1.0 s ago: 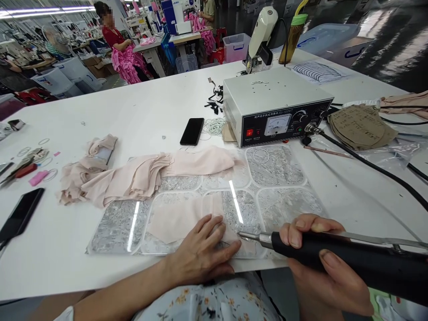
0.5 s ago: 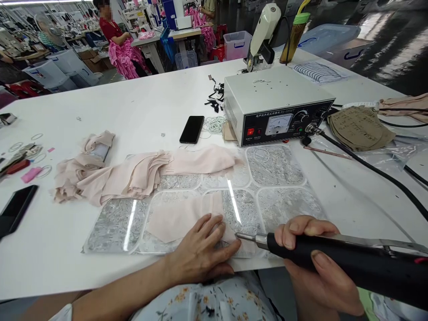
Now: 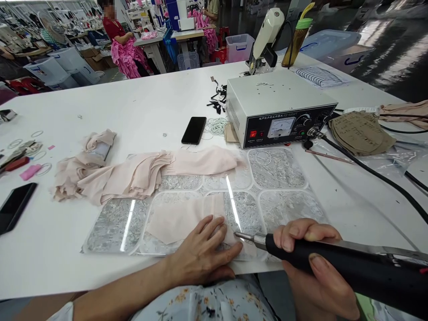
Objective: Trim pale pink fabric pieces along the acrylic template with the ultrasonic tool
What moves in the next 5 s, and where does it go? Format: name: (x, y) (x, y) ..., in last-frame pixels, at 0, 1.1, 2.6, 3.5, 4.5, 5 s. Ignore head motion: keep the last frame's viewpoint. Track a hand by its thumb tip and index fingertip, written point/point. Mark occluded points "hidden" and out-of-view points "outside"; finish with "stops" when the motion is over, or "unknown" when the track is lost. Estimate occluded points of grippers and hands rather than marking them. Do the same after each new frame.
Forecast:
black handheld ultrasonic tool: (354, 268) (343, 260) (322, 234) (332, 249) hidden hidden
pale pink fabric piece: (185, 218) (185, 218) (185, 218) (185, 218) (158, 230) (112, 255)
left hand: (237, 276)/(240, 245) (237, 279)/(240, 246) (234, 280)/(240, 250) (233, 281)/(240, 249) (140, 216)/(145, 220) (198, 185)/(196, 177)
right hand: (316, 253)/(313, 244) (295, 240)/(296, 235) (279, 217)/(282, 210) (282, 229)/(284, 223) unknown

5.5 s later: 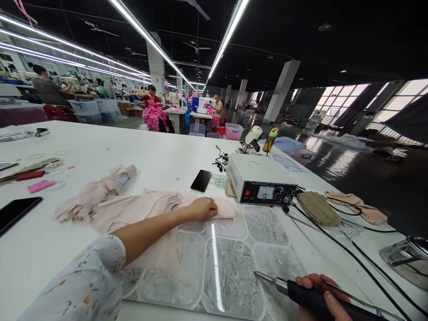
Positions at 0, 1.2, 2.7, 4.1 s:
black handheld ultrasonic tool: (344, 309) outside outside outside
pale pink fabric piece: (213, 211) (200, 242) (223, 265) (226, 269)
left hand: (217, 215)/(218, 209) (199, 250)/(216, 248) (250, 253)/(235, 252) (239, 263)/(241, 266)
right hand: (326, 289)/(323, 282) (300, 297)/(298, 281) outside/(326, 312) (343, 302)/(351, 292)

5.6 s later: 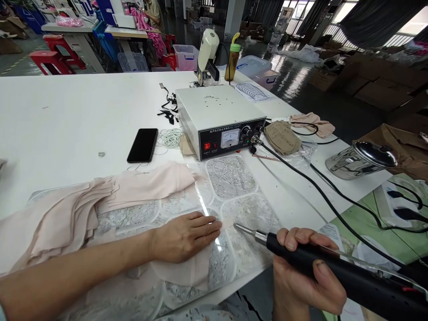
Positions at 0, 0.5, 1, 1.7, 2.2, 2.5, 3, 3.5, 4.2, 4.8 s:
black handheld ultrasonic tool: (354, 282) (355, 279) (350, 269) (341, 265) (323, 259) (325, 259) (332, 271) (343, 275) (326, 260) (335, 268)
left hand: (208, 243)/(221, 235) (208, 244)/(221, 235) (208, 244)/(221, 236) (208, 244)/(221, 236) (209, 244)/(221, 235) (209, 243)/(221, 235) (209, 244)/(220, 236) (209, 245)/(221, 236) (187, 259)/(199, 248) (198, 247)/(199, 246)
right hand: (317, 261)/(316, 242) (311, 255)/(309, 242) (309, 252)/(309, 240) (303, 246)/(302, 237) (284, 242)/(285, 234) (285, 241)/(286, 234) (291, 252)/(289, 246) (298, 252)/(295, 241) (298, 248)/(299, 239) (302, 250)/(303, 240)

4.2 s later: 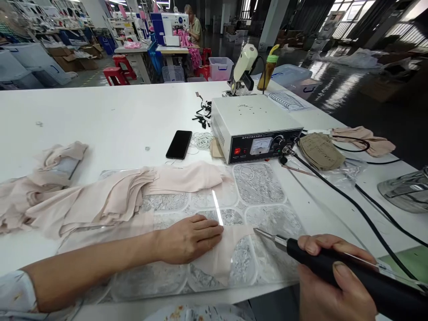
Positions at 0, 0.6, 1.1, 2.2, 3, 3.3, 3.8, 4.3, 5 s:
black handheld ultrasonic tool: (371, 283) (383, 293) outside outside outside outside outside outside outside
pale pink fabric piece: (214, 251) (215, 252) (220, 252) (223, 233) (211, 230) stops
left hand: (212, 248)/(222, 242) (223, 239)/(223, 239) (224, 244)/(226, 238) (230, 248)/(242, 242) (230, 269)/(241, 257) (232, 271)/(244, 259) (230, 273)/(242, 260) (229, 277)/(241, 262) (233, 279)/(244, 259)
right hand: (335, 264)/(337, 255) (340, 267)/(342, 256) (356, 286)/(357, 267) outside/(391, 311) outside outside outside outside outside

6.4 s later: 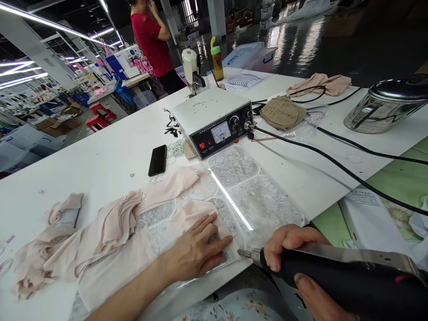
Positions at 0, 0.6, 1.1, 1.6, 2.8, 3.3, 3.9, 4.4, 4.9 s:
black handheld ultrasonic tool: (351, 277) (348, 278) (343, 274) (350, 281) (313, 268) (316, 273) (320, 276) (320, 278) (308, 265)
left hand: (225, 257)/(233, 239) (223, 260)/(233, 244) (223, 260)/(232, 244) (223, 259)/(233, 244) (225, 262)/(233, 246) (225, 262)/(226, 244) (225, 261)/(226, 246) (225, 262)/(232, 247) (225, 260)/(233, 247)
right hand: (297, 262)/(292, 249) (297, 261)/(291, 250) (298, 261)/(295, 253) (296, 266)/(290, 256) (288, 261)/(283, 245) (288, 262)/(284, 253) (287, 267)/(283, 255) (285, 266)/(283, 255) (282, 252)/(278, 241)

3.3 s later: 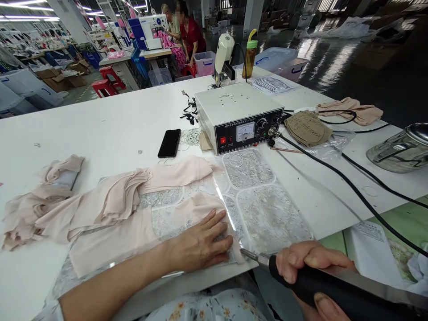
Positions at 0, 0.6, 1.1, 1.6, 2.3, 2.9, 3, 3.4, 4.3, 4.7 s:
black handheld ultrasonic tool: (360, 299) (364, 303) (365, 305) (355, 290) (345, 280) (337, 266) (334, 267) (328, 257) (322, 250) (320, 246)
right hand: (321, 279)/(319, 269) (320, 284)/(318, 272) (319, 283)/(317, 271) (321, 268)/(315, 257) (298, 258)/(297, 254) (285, 244)/(287, 240) (288, 244)/(288, 236) (280, 236)/(282, 229) (275, 228)/(277, 223) (273, 226)/(277, 222)

